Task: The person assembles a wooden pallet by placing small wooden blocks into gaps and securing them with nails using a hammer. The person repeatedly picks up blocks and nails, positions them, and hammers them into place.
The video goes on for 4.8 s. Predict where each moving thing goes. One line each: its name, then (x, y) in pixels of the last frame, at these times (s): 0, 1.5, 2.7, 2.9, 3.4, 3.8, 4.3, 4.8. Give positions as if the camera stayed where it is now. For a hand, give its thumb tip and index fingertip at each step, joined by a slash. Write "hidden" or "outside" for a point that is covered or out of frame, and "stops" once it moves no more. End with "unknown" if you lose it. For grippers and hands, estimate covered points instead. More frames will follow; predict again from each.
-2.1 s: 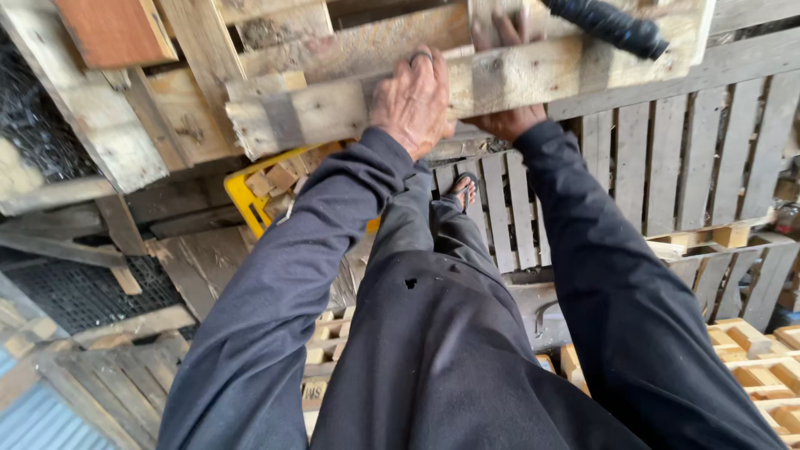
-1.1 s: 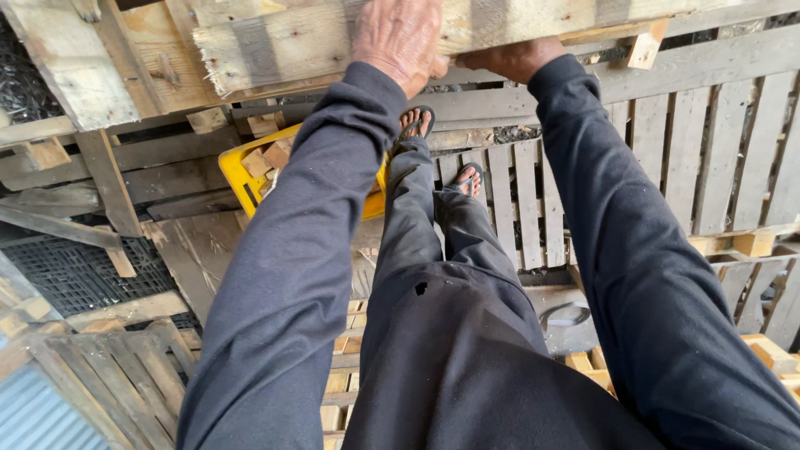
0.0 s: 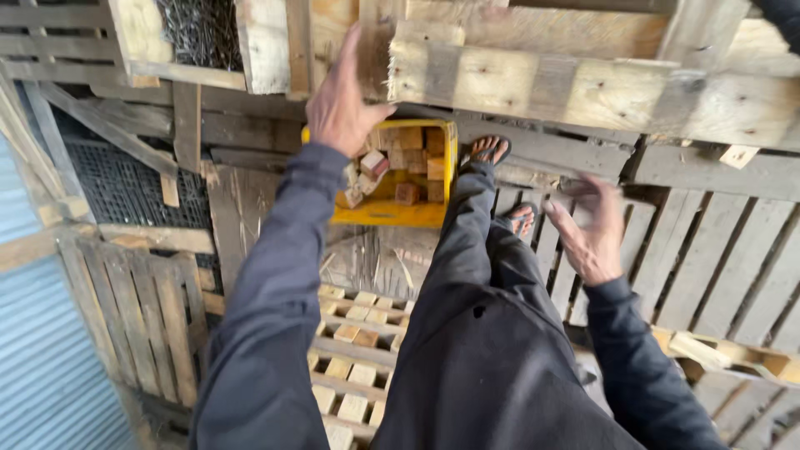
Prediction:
claw hammer with black handle: (781, 19) (781, 19) hidden hidden hidden hidden (782, 107) (685, 199)
pale plank with grey stripes: (600, 94) (600, 94) (599, 115) (609, 115) (627, 111) (627, 102) stops
bunch of nails: hidden hidden hidden hidden hidden (547, 85) (594, 144) (604, 125)
left hand: (391, 106)/(352, 31) (452, 4)/outside (579, 133)/(579, 100) (580, 134)/(603, 84) (593, 140)/(617, 65) (549, 97)/(563, 80) (597, 135)/(595, 138) (625, 98)/(628, 105)
right hand: (554, 193)/(587, 159) (573, 190)/(584, 176) unknown

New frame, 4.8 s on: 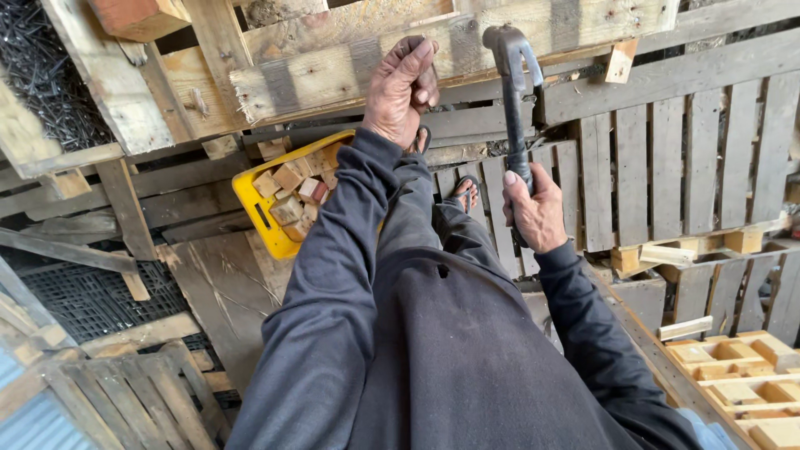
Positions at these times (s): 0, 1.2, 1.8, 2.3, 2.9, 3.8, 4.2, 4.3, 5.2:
claw hammer with black handle: (515, 112) (518, 116) (700, 153) (737, 190) (505, 83) (540, 94) (537, 119) (547, 154) (515, 121)
bunch of nails: (419, 75) (467, 36) outside outside outside (369, 0) (375, 64) (382, 69) (427, 49)
left hand: (421, 48)/(429, 52) (466, 50)/(463, 36) outside outside outside outside (358, 35)/(376, 26) (375, 41)/(390, 34) (446, 48)/(444, 43)
right hand: (509, 175)/(511, 182) (513, 179)/(513, 190) (561, 216)/(553, 183) (565, 181)/(563, 157) (536, 131)/(535, 152) (534, 156)/(531, 163) (527, 173)/(525, 189) (530, 197)/(528, 213) (512, 175)/(515, 190)

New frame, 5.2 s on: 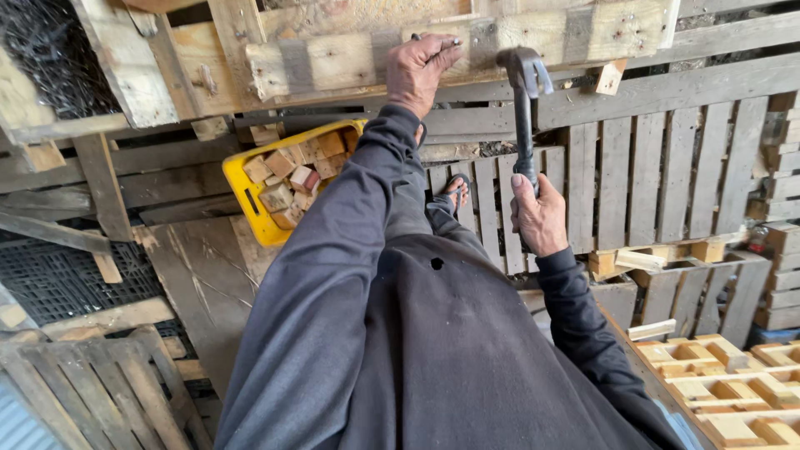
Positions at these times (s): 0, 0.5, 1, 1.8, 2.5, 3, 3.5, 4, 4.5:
claw hammer with black handle: (524, 125) (573, 105) (666, 80) (700, 214) (517, 138) outside outside stops
pale plank with grey stripes: (462, 50) (462, 50) (462, 50) (462, 50) (462, 50) (462, 50) (462, 50) (482, 59) (459, 59)
small tan wooden block: hidden hidden hidden hidden hidden outside outside (303, 35) (287, 42)
bunch of nails: (444, 49) (432, 43) hidden hidden hidden hidden hidden (276, 100) (279, 91)
left hand: (462, 50)/(460, 45) (449, 31)/(443, 28) outside/(391, 23) outside outside/(405, 21) outside/(325, 9) (260, 79)/(270, 88) (278, 99)/(284, 99) (280, 86)/(280, 82)
right hand: (516, 176)/(516, 192) (548, 180)/(539, 176) (626, 179)/(613, 183) (586, 186)/(587, 176) (511, 180)/(517, 182) outside outside (359, 61)/outside (340, 32)/(324, 16)

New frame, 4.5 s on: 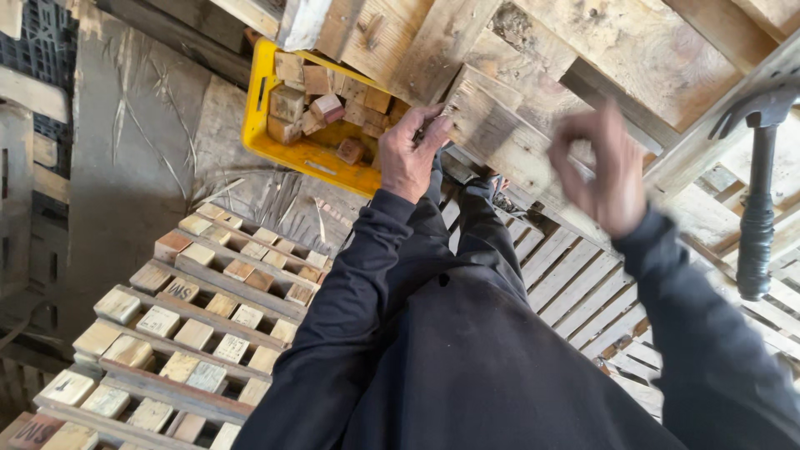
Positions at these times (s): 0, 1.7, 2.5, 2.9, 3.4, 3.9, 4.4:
pale plank with grey stripes: (575, 194) (607, 144) (592, 172) (592, 197) (604, 218) (597, 204) (590, 206)
small tan wooden block: (485, 91) hidden hidden (477, 80) (499, 125) (483, 106) (480, 109)
bunch of nails: (438, 120) hidden (448, 94) hidden hidden hidden hidden
left hand: (446, 122)/(443, 110) (450, 90)/(452, 80) (447, 107)/(459, 74) (456, 138)/(441, 93) (460, 151)/(448, 130) (452, 137)/(453, 111) (449, 135)/(450, 111)
right hand: (549, 151)/(551, 129) (475, 113)/(502, 71) (469, 117)/(501, 60) (471, 143)/(513, 82) (547, 146)/(561, 123) (526, 136)/(539, 117) (531, 125)/(542, 106)

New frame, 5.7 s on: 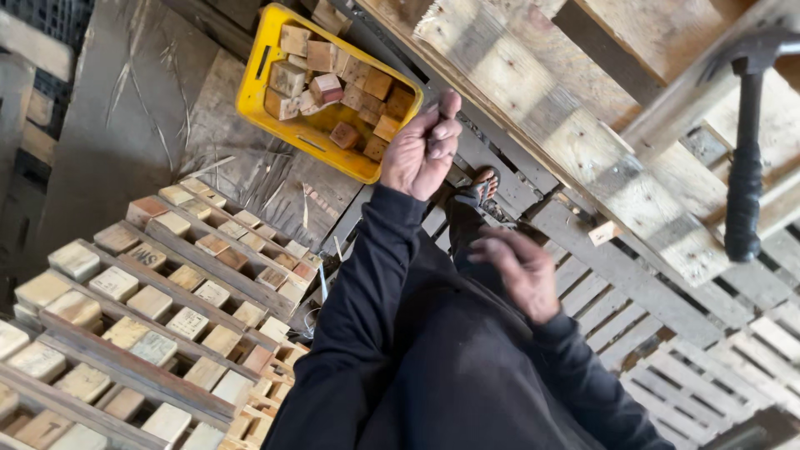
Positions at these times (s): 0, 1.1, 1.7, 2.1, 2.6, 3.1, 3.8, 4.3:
claw hammer with black handle: (748, 138) (748, 138) outside (519, 115) (483, 32) outside hidden hidden
bunch of nails: (438, 131) hidden (451, 2) (461, 15) (480, 5) hidden hidden hidden
left hand: (435, 105)/(450, 93) (532, 96)/(533, 93) (454, 9)/(454, 3) (470, 9)/(468, 2) outside outside outside outside
right hand: (487, 239)/(488, 213) (720, 171)/(758, 163) (736, 183)/(734, 187) (526, 191)/(527, 189) (554, 168)/(552, 158) (569, 147)/(574, 147) outside (788, 195)/(690, 158)

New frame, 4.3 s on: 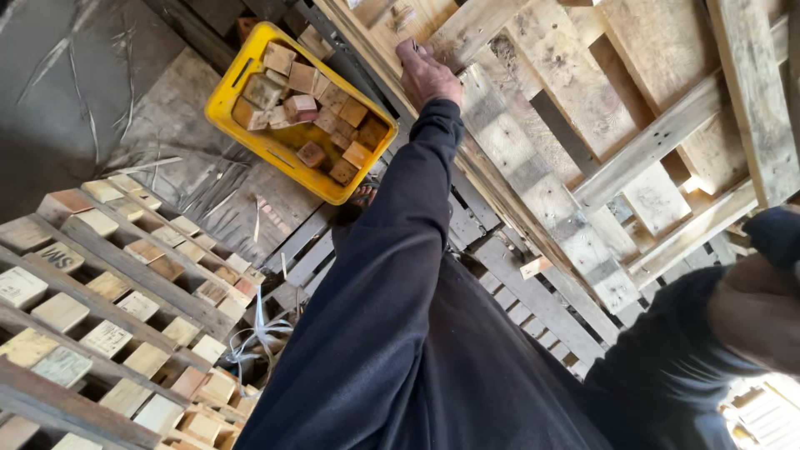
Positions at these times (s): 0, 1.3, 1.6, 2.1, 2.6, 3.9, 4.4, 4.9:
claw hammer with black handle: (775, 235) (539, 210) (497, 187) (493, 214) (495, 194) (531, 267) (584, 321) (585, 313)
bunch of nails: hidden (433, 53) (442, 74) (455, 102) (469, 113) hidden hidden hidden
left hand: (420, 49)/(412, 33) (437, 34)/(439, 37) (457, 76)/(452, 86) (475, 106)/(474, 101) (477, 112)/(480, 101) (477, 35)/(482, 47) (466, 29)/(474, 41) (461, 29)/(470, 47)
right hand: (679, 261)/(626, 231) (497, 259)/(499, 250) (474, 235)/(475, 243) (469, 256)/(466, 261) (475, 249)/(472, 251) (508, 238)/(492, 237) (536, 261)/(523, 255) (517, 246)/(518, 235)

